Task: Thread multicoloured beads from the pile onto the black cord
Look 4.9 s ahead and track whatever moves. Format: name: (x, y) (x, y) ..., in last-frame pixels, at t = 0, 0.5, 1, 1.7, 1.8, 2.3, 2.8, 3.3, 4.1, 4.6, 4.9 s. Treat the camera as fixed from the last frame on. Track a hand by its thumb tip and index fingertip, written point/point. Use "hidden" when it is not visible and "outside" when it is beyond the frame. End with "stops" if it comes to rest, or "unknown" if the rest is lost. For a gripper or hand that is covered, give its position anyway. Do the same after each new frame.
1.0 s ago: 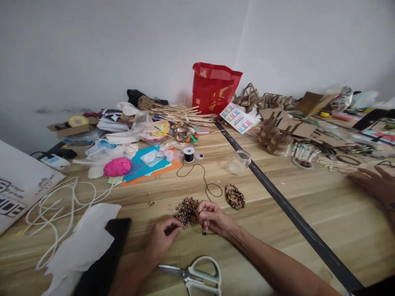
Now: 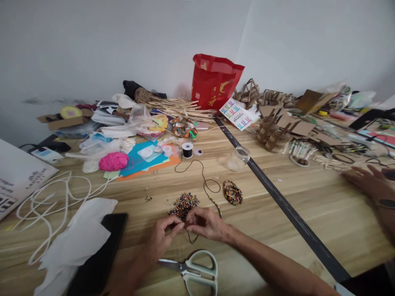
left hand: (184, 224)/(182, 232) (180, 222)/(178, 230) (181, 222)/(178, 232) (181, 223)/(180, 231) (181, 223)/(180, 231) (180, 223)/(180, 229) (179, 224)/(181, 231) (178, 223)/(181, 227) (167, 215)/(171, 216) (167, 215)/(172, 213) (170, 215)/(175, 214)
right hand: (185, 230)/(188, 225) (202, 231)/(200, 233) (213, 233)/(212, 233) (181, 241)/(181, 223) (180, 234)/(180, 223) (183, 224)/(183, 227) (184, 225)/(183, 230) (188, 222)/(187, 228) (188, 224)/(188, 229) stops

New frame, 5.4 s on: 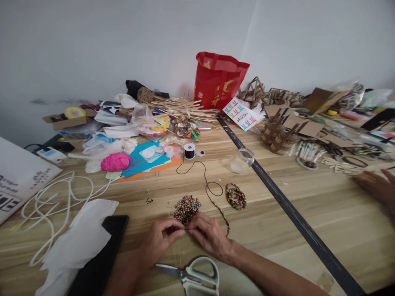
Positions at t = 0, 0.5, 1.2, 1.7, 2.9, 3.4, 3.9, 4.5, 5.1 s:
left hand: (183, 231)/(184, 232) (184, 233)/(185, 238) (170, 221)/(173, 224) (172, 221)/(175, 223) (174, 222)/(175, 222) (184, 233)/(184, 231) stops

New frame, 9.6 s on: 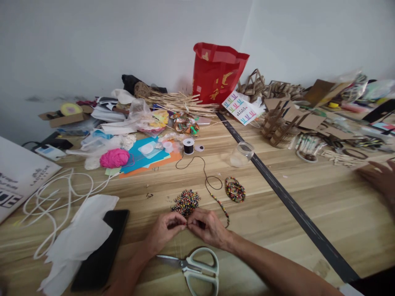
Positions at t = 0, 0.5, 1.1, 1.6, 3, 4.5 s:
left hand: (186, 227)/(186, 226) (186, 227)/(185, 226) (185, 227)/(185, 226) (185, 227)/(186, 226) (184, 227)/(185, 231) (170, 212)/(173, 215)

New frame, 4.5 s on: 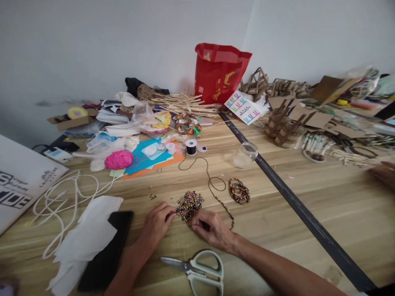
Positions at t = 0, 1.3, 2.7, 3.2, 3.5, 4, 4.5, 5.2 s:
black cord strung with beads: (225, 206) (224, 206) (224, 206) (214, 197) (212, 194) (210, 198) (217, 203) (213, 194)
left hand: (173, 213)/(176, 216) (175, 211)/(179, 213) (179, 219)/(180, 218) (188, 229)/(189, 230) (189, 229)/(189, 231) (186, 233)/(189, 234) (185, 228)/(188, 231) (182, 216)/(183, 220)
right hand: (194, 226)/(194, 231) (194, 226)/(194, 231) (194, 223)/(197, 225) (201, 209)/(204, 212) (206, 208)/(210, 209) (198, 215)/(203, 215) (196, 221)/(197, 222) (203, 207)/(204, 210)

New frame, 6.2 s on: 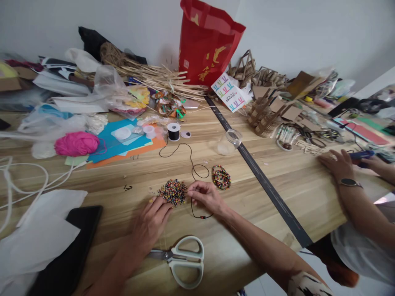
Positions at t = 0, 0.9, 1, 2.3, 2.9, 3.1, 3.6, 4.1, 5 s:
black cord strung with beads: (197, 182) (207, 194) (206, 193) (202, 189) stops
left hand: (171, 207)/(174, 208) (177, 210)/(178, 217) (177, 210)/(178, 217) (166, 215)/(165, 222) (162, 219)/(157, 227) (160, 218)/(155, 227) (155, 219)/(152, 226) stops
right hand: (187, 193)/(188, 194) (180, 212)/(180, 213) (180, 212)/(180, 213) (201, 218)/(197, 218) (209, 212)/(206, 215) (213, 204)/(209, 205) (212, 207)/(208, 209) (206, 213)/(204, 217) (212, 205)/(209, 211)

